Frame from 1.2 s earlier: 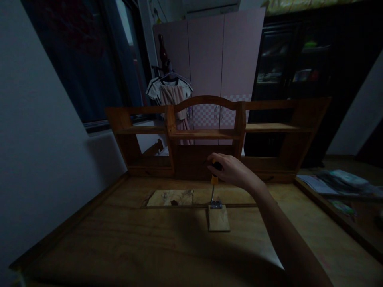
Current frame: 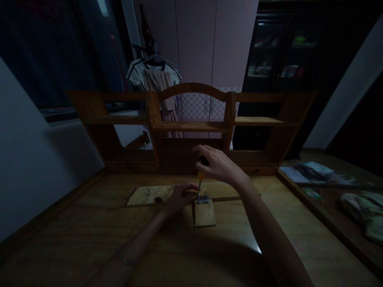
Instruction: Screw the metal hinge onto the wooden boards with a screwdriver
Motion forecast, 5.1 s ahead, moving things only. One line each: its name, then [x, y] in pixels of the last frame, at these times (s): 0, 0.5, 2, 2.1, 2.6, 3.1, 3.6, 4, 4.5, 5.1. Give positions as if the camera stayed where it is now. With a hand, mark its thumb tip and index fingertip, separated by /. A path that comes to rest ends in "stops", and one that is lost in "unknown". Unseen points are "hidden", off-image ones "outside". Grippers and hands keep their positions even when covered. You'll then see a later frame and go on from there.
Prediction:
right hand: [198, 163]/[193, 152] [196, 163]/[191, 151] [195, 163]/[192, 155] [196, 164]/[192, 155] [195, 165]/[189, 154] [196, 164]/[189, 151] [195, 163]/[190, 151] [195, 161]/[191, 150] [195, 162]/[191, 144] [195, 163]/[190, 148]

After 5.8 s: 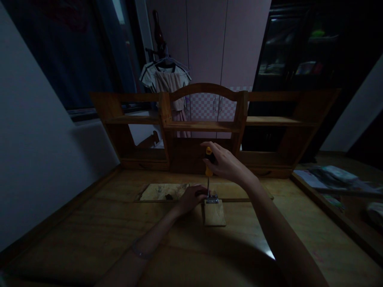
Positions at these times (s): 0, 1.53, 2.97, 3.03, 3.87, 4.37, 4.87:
yellow and black screwdriver: [209, 170] [209, 170] [234, 160] [234, 160] [226, 166] [226, 167] [223, 170]
left hand: [206, 196]/[211, 194] [207, 194]/[210, 195] [150, 174]/[150, 174] [171, 175]/[171, 175] [214, 194]/[217, 192] [215, 197]/[219, 193] [215, 198]/[218, 192]
right hand: [206, 160]/[202, 146] [207, 161]/[202, 150] [230, 150]/[237, 134] [230, 152]/[236, 137] [222, 161]/[226, 151] [223, 160]/[227, 150] [219, 163]/[224, 154]

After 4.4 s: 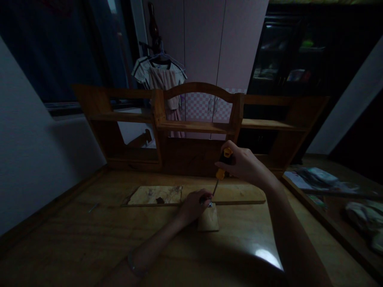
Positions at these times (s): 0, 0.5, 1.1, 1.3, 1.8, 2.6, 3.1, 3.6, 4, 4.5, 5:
yellow and black screwdriver: [221, 171] [218, 174] [216, 175] [215, 174] [214, 174] [211, 175] [213, 174] stops
right hand: [218, 164]/[223, 153] [214, 167]/[219, 157] [212, 167]/[216, 156] [210, 167]/[214, 156] [207, 162]/[215, 156] [206, 165]/[207, 154] [207, 162]/[205, 148] [208, 161]/[208, 150] [207, 164]/[206, 154] [208, 164]/[206, 155] [210, 162]/[211, 157]

